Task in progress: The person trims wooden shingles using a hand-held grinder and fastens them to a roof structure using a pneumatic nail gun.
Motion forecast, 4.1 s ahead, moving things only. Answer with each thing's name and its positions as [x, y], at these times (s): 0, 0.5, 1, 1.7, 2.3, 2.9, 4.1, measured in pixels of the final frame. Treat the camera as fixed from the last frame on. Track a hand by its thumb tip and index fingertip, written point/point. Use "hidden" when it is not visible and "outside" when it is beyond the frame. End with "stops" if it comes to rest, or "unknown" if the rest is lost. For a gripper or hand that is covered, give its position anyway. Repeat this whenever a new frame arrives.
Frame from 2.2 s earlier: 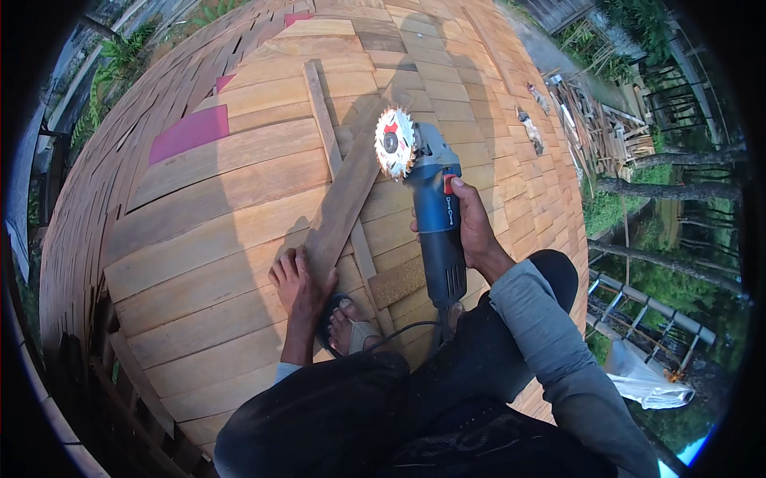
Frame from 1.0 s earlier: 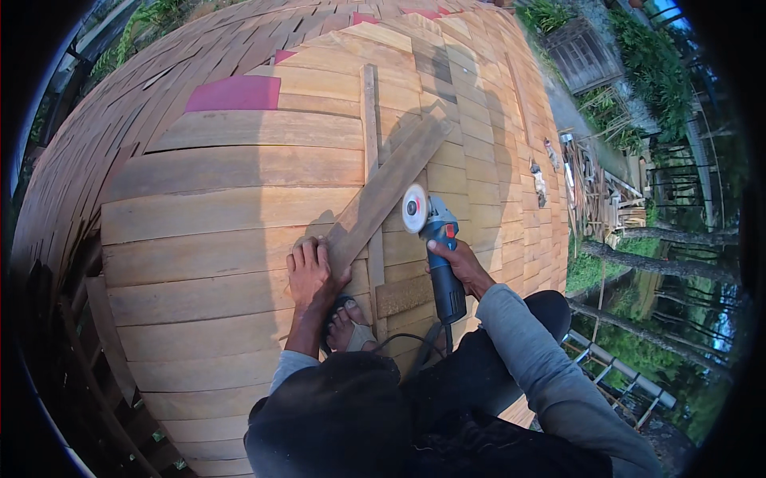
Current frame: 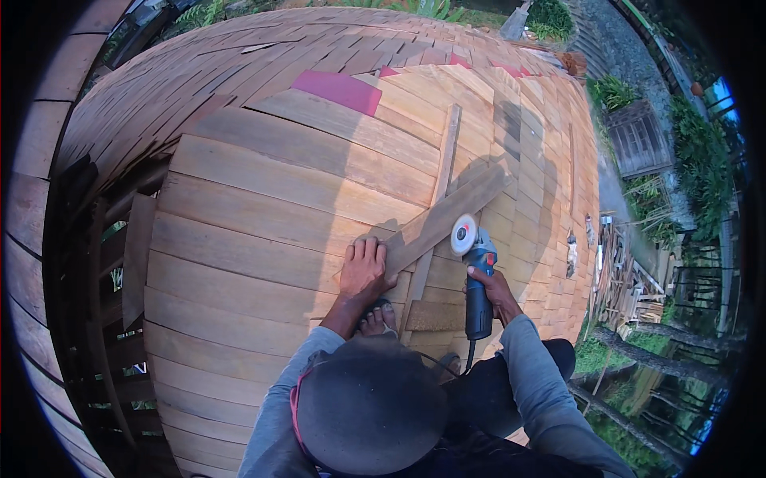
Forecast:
blue angle grinder: [478, 272] [480, 268] [484, 255] [486, 241] [487, 242] [491, 234] [578, 253]
long wooden shingle: [431, 227] [423, 234] [422, 235] [415, 240] [418, 238] [419, 236] [380, 267]
left hand: [394, 276]/[383, 244] [396, 277]/[385, 246] [399, 275]/[387, 246] [395, 277]/[386, 249] [395, 277]/[386, 246] [396, 276]/[387, 245] [357, 297]/[349, 259]
right hand: [470, 267]/[471, 274] [473, 265]/[475, 272] [478, 251]/[479, 260] [480, 240]/[481, 251] [481, 234]/[482, 245] [484, 224]/[484, 234] [601, 248]/[564, 233]

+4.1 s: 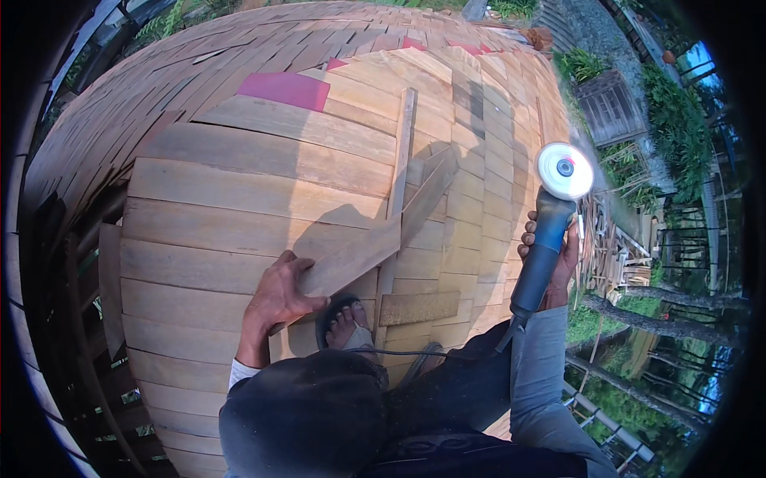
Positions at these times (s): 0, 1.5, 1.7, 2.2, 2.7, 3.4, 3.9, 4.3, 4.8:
blue angle grinder: [549, 227] [622, 316] [621, 331] [610, 271] [343, 233] [139, 430] [156, 458] [160, 459] [161, 452]
long wooden shingle: [341, 265] [339, 91] [342, 92] stops
left hand: [322, 300]/[310, 261] [339, 109]/[323, 81] [337, 105]/[325, 76] [351, 152]/[340, 159] [374, 282]/[375, 269] [164, 415]/[167, 414] [150, 434]/[154, 433] [139, 432]/[145, 424] [139, 436]/[144, 427]
right hand: [574, 219]/[533, 208] [653, 307]/[626, 278] [654, 317]/[632, 289] [628, 269]/[602, 246] [366, 200]/[349, 198] [375, 212]/[357, 188] [342, 235]/[333, 216] [341, 247]/[332, 223] [332, 231]/[332, 209]

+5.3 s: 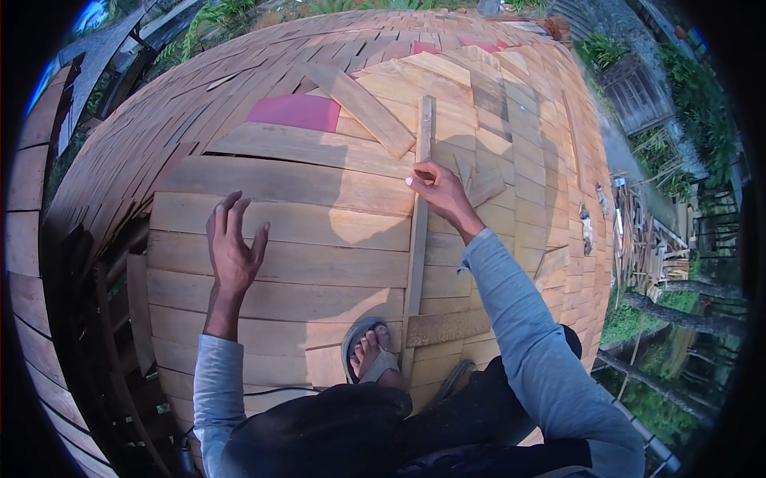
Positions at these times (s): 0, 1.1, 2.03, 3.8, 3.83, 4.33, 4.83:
orange pneumatic nail gun: outside outside outside outside outside outside [203, 407]
left hand: [258, 228]/[242, 200] [277, 144]/[266, 111] [304, 169]/[298, 142] outside outside outside [240, 473]/[249, 446]
right hand: [404, 180]/[411, 170] [340, 149]/[358, 110] [324, 149]/[351, 133] [332, 196]/[337, 166] [340, 202]/[342, 171] [412, 277]/[401, 249] [299, 477]/[299, 442]

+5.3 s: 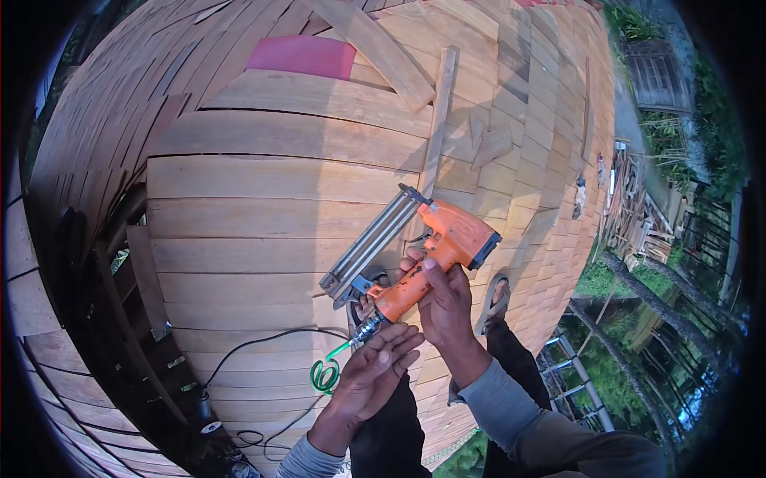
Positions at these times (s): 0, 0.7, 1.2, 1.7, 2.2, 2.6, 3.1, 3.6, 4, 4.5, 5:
orange pneumatic nail gun: [421, 255] [461, 227] [452, 204] [381, 180] [383, 156] [377, 127] [283, 112] [309, 110] [298, 104] [234, 158] [435, 209]
left hand: [385, 356]/[403, 328] [333, 136]/[310, 113] [324, 137]/[303, 121] [326, 132]/[308, 123] [318, 128]/[310, 122] [332, 174]/[317, 146] [334, 184]/[335, 169] [336, 181]/[335, 160] [337, 179]/[336, 158] [185, 319]/[170, 316] [331, 112]/[302, 75]
right hand: [428, 258]/[426, 243] [485, 240]/[486, 230] [452, 213]/[456, 210] [376, 194]/[380, 192] [375, 167]/[376, 160] [347, 140]/[352, 129] [263, 131]/[264, 107] [270, 135]/[267, 113] [284, 128]/[291, 116] [263, 167]/[257, 144] [427, 230]/[430, 226]

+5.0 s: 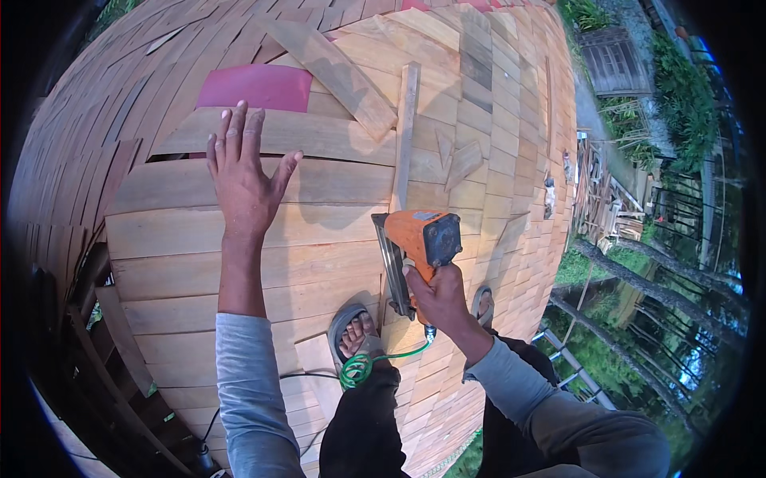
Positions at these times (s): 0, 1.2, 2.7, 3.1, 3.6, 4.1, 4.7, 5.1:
orange pneumatic nail gun: [416, 256] [372, 192] [365, 156] [342, 165] [320, 146] [328, 148] [349, 147] [343, 142]
left hand: [290, 149]/[253, 109] [295, 132]/[291, 110] [281, 128]/[286, 112] [274, 130]/[284, 109] [266, 129]/[279, 107] [276, 131]/[289, 110] [196, 129]/[178, 111] [183, 140]/[176, 127]
right hand: [405, 266]/[408, 261] [366, 204]/[365, 194] [354, 168]/[354, 165] [338, 181]/[346, 162] [328, 179]/[339, 156] [336, 184]/[347, 159] [337, 159]/[346, 145] [338, 154]/[338, 138]

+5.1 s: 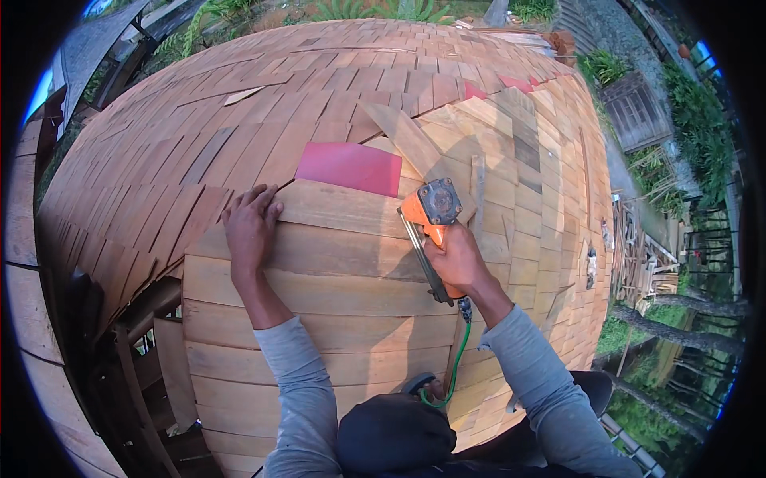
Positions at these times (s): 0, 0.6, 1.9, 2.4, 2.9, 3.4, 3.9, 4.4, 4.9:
long wooden shingle: [413, 146] [413, 146] [413, 146] [428, 166] [412, 159] [369, 66] [333, 132] [337, 144] [338, 148]
orange pneumatic nail gun: [433, 227] [335, 206] [351, 188] [553, 356] [555, 367] [555, 366] [552, 366] stops
left hand: [280, 204]/[271, 190] [270, 208]/[249, 205] [265, 209]/[246, 214] [422, 195]/[429, 153] [439, 195]/[444, 164] [395, 77]/[386, 77] [281, 126]/[293, 112] [285, 138]/[293, 122] [285, 133]/[291, 117]
right hand: [429, 238]/[429, 224] [338, 226]/[341, 214] [357, 217]/[360, 196] [546, 357]/[544, 357] [553, 368]/[556, 354] stops

